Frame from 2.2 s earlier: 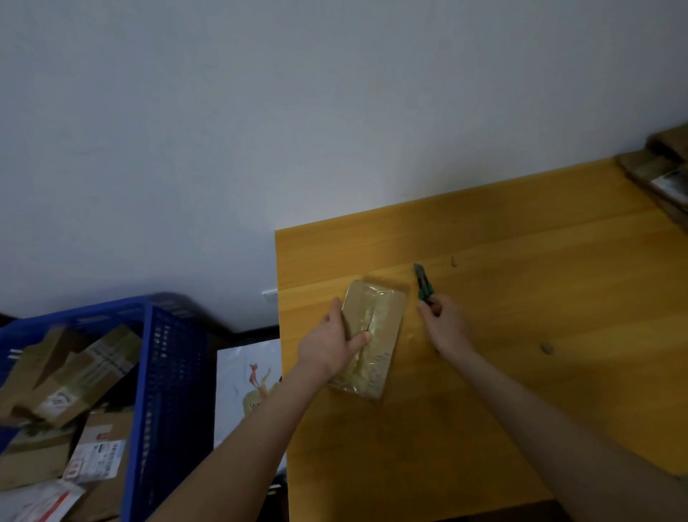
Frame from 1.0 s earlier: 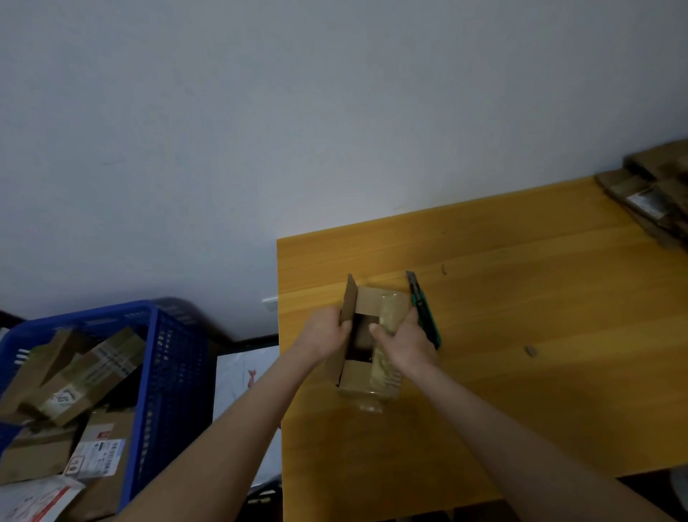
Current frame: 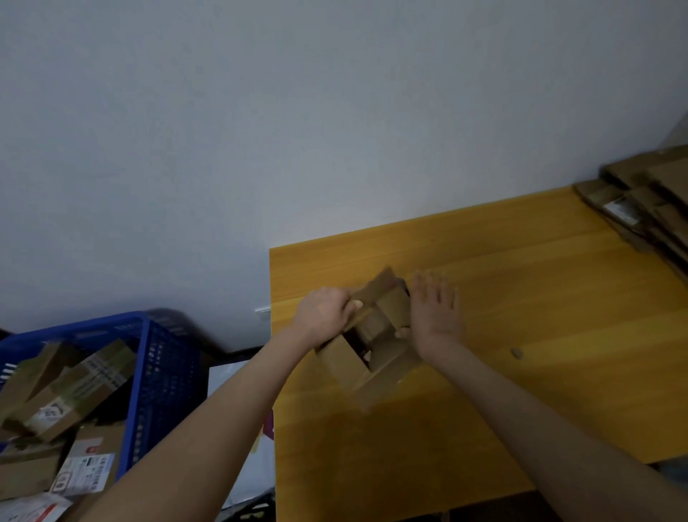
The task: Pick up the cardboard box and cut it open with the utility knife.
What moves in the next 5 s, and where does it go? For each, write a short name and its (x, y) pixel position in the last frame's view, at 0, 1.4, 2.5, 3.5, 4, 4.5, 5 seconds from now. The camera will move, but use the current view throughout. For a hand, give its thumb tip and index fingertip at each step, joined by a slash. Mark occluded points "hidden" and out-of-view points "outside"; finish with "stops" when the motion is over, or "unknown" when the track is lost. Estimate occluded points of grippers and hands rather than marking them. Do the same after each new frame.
small HYNA cardboard box: (369, 339) (373, 275) (377, 277) (369, 270) (380, 277) (384, 283) (366, 274)
left hand: (359, 297)/(352, 304) (300, 254)/(318, 257) (351, 283)/(329, 229) (339, 302)/(316, 225) (359, 304)/(346, 231) (355, 282)/(343, 267) (333, 291)/(300, 268)
right hand: (400, 325)/(422, 269) (472, 262)/(428, 282) (437, 274)/(426, 253) (431, 259)/(430, 282) (412, 281)/(428, 265) (453, 251)/(438, 256) (428, 259)/(420, 244)

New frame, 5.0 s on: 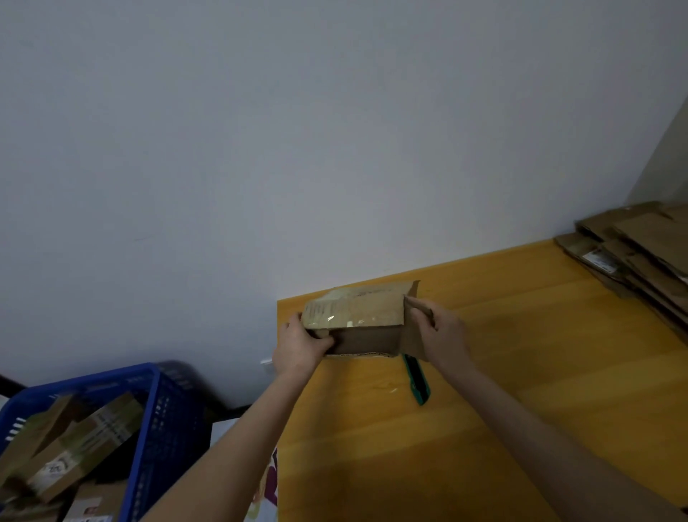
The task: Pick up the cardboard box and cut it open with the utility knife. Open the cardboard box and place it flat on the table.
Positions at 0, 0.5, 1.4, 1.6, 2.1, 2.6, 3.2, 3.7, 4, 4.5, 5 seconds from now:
small HYNA cardboard box: (363, 321) (375, 314) (334, 354) (328, 370) (361, 384) (359, 389) stops
left hand: (334, 337)/(305, 316) (306, 316)/(320, 317) (301, 360)/(289, 354) (289, 378)/(281, 371) (322, 391)/(293, 369) (354, 374)/(349, 351) (356, 377)/(346, 355) (360, 402)/(346, 377) (360, 406)/(347, 378) (358, 367)/(352, 348) (358, 368)/(352, 350)
right hand: (415, 306)/(409, 293) (456, 301)/(426, 313) (402, 357)/(413, 349) (409, 381)/(419, 354) (397, 354)/(402, 336) (357, 369)/(357, 350) (357, 372)/(361, 354) (364, 398)/(370, 374) (367, 407)/(372, 381) (366, 402)/(373, 381) (361, 368)/(362, 354)

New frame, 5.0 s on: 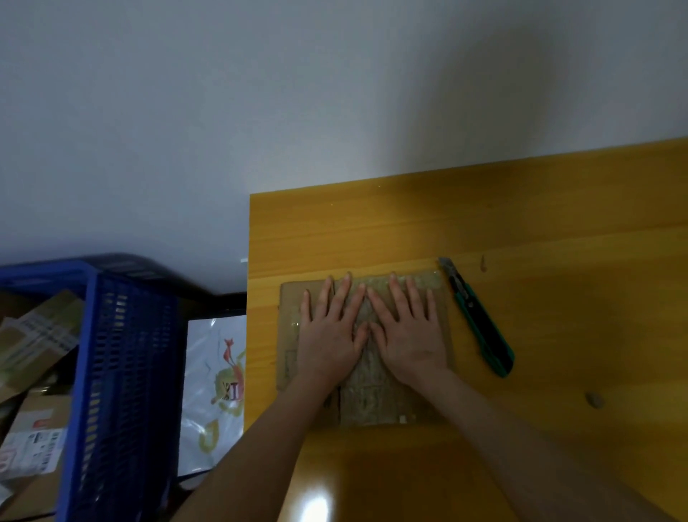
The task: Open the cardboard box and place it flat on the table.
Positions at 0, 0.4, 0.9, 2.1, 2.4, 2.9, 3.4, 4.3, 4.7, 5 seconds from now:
small HYNA cardboard box: (364, 349) (368, 346) (414, 366) outside outside outside outside outside (624, 196) (587, 256)
small flattened box with white strip: hidden hidden outside outside outside outside outside outside (586, 273) (580, 282)
left hand: (365, 320)/(359, 288) (324, 356)/(282, 327) (363, 358)/(327, 349) outside outside outside outside outside/(687, 225) (612, 211)/(556, 224) (572, 266)/(531, 273)
right hand: (371, 321)/(373, 294) (418, 365)/(463, 316) (493, 419)/(506, 380) outside outside outside outside outside outside outside

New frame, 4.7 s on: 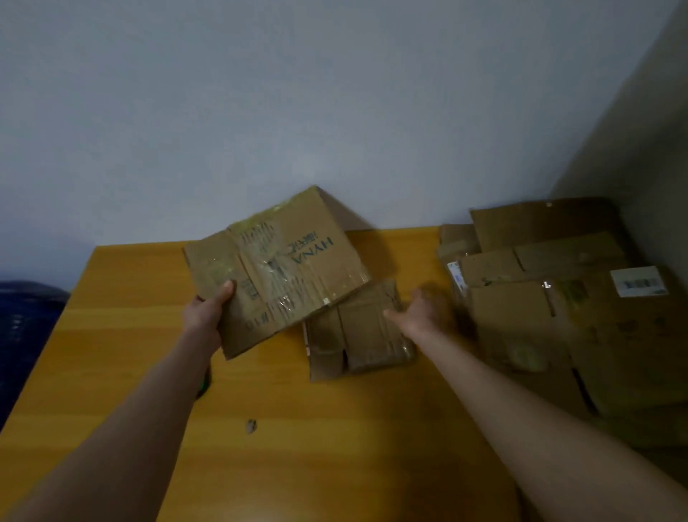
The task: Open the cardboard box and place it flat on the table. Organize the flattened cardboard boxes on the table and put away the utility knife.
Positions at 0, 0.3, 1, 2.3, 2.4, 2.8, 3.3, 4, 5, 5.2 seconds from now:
small HYNA cardboard box: (277, 271) (284, 314) (283, 327) (318, 328) stops
small flattened box with white strip: (358, 330) (358, 338) (371, 310) (326, 318) (332, 320) (322, 317) stops
flattened box with barcode and 100 print: (586, 344) (586, 344) (586, 344) (586, 344) (586, 344) (542, 329) (510, 339) (464, 299) (490, 312) (496, 284)
left hand: (235, 282)/(224, 288) (240, 320)/(232, 323) (236, 333)/(232, 335) (362, 310)/(353, 274) (396, 303)/(385, 265) (515, 326)/(489, 324) (493, 300)/(461, 284) (417, 253)/(409, 253) (458, 288)/(427, 277) (459, 259)/(437, 259)
right hand: (384, 309)/(411, 293) (386, 327)/(399, 317) (379, 309)/(385, 306) (393, 296)/(398, 270) (439, 288)/(445, 260) (543, 322)/(572, 294) (603, 318)/(675, 315) (619, 317)/(639, 307) (595, 310)/(616, 306) (608, 268)/(649, 254)

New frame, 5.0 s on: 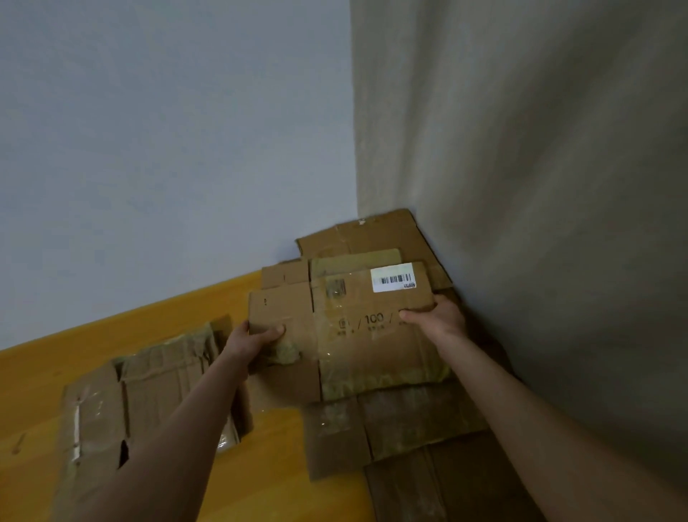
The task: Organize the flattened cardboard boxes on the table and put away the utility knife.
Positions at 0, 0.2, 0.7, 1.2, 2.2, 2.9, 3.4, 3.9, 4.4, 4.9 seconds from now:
flattened box with barcode and 100 print: (346, 334) (340, 307) (352, 267) (356, 270) (354, 273) (354, 273) hidden hidden hidden hidden
flattened box with pale square sticker: (392, 425) (392, 425) (392, 425) (392, 425) (377, 413) (354, 272) (355, 258) (354, 262) (355, 257) (362, 257)
worn flattened box with clear tape: hidden hidden hidden hidden hidden (364, 343) (364, 343) (364, 343) (364, 343) (379, 332)
left hand: (285, 328)/(263, 323) (275, 300)/(262, 304) (324, 284)/(268, 249) (332, 341)/(305, 271) (316, 391)/(312, 379) (344, 335)/(322, 270) (325, 339)/(319, 269) (310, 346)/(289, 313) (355, 345)/(362, 290) (345, 328)/(353, 280)
right hand: (400, 314)/(419, 304) (396, 275)/(425, 254) (351, 319)/(357, 266) (372, 303)/(368, 289) (406, 325)/(444, 289) (351, 334)/(337, 273) (354, 315)/(337, 264) (349, 319)/(361, 271) (379, 353)/(388, 287) (383, 345)/(381, 319)

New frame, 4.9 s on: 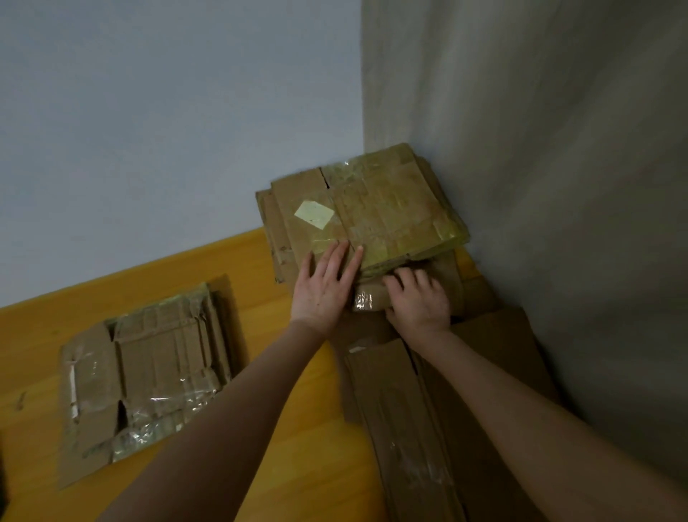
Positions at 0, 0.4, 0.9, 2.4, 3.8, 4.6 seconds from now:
worn flattened box with clear tape: (387, 293) (382, 294) (397, 273) (357, 218) (361, 214) (361, 214)
large plain flattened box: (451, 420) (451, 420) (451, 420) hidden (477, 418) (427, 351)
left hand: (349, 290)/(359, 238) (335, 316)/(334, 274) (349, 267)/(339, 263) (338, 280)/(348, 216) (382, 389)/(365, 370) (365, 366)/(344, 368)
right hand: (390, 307)/(389, 280) (401, 280)/(391, 275) (378, 273)/(391, 243) (380, 269)/(367, 204) (416, 383)/(439, 324) (387, 361)/(411, 315)

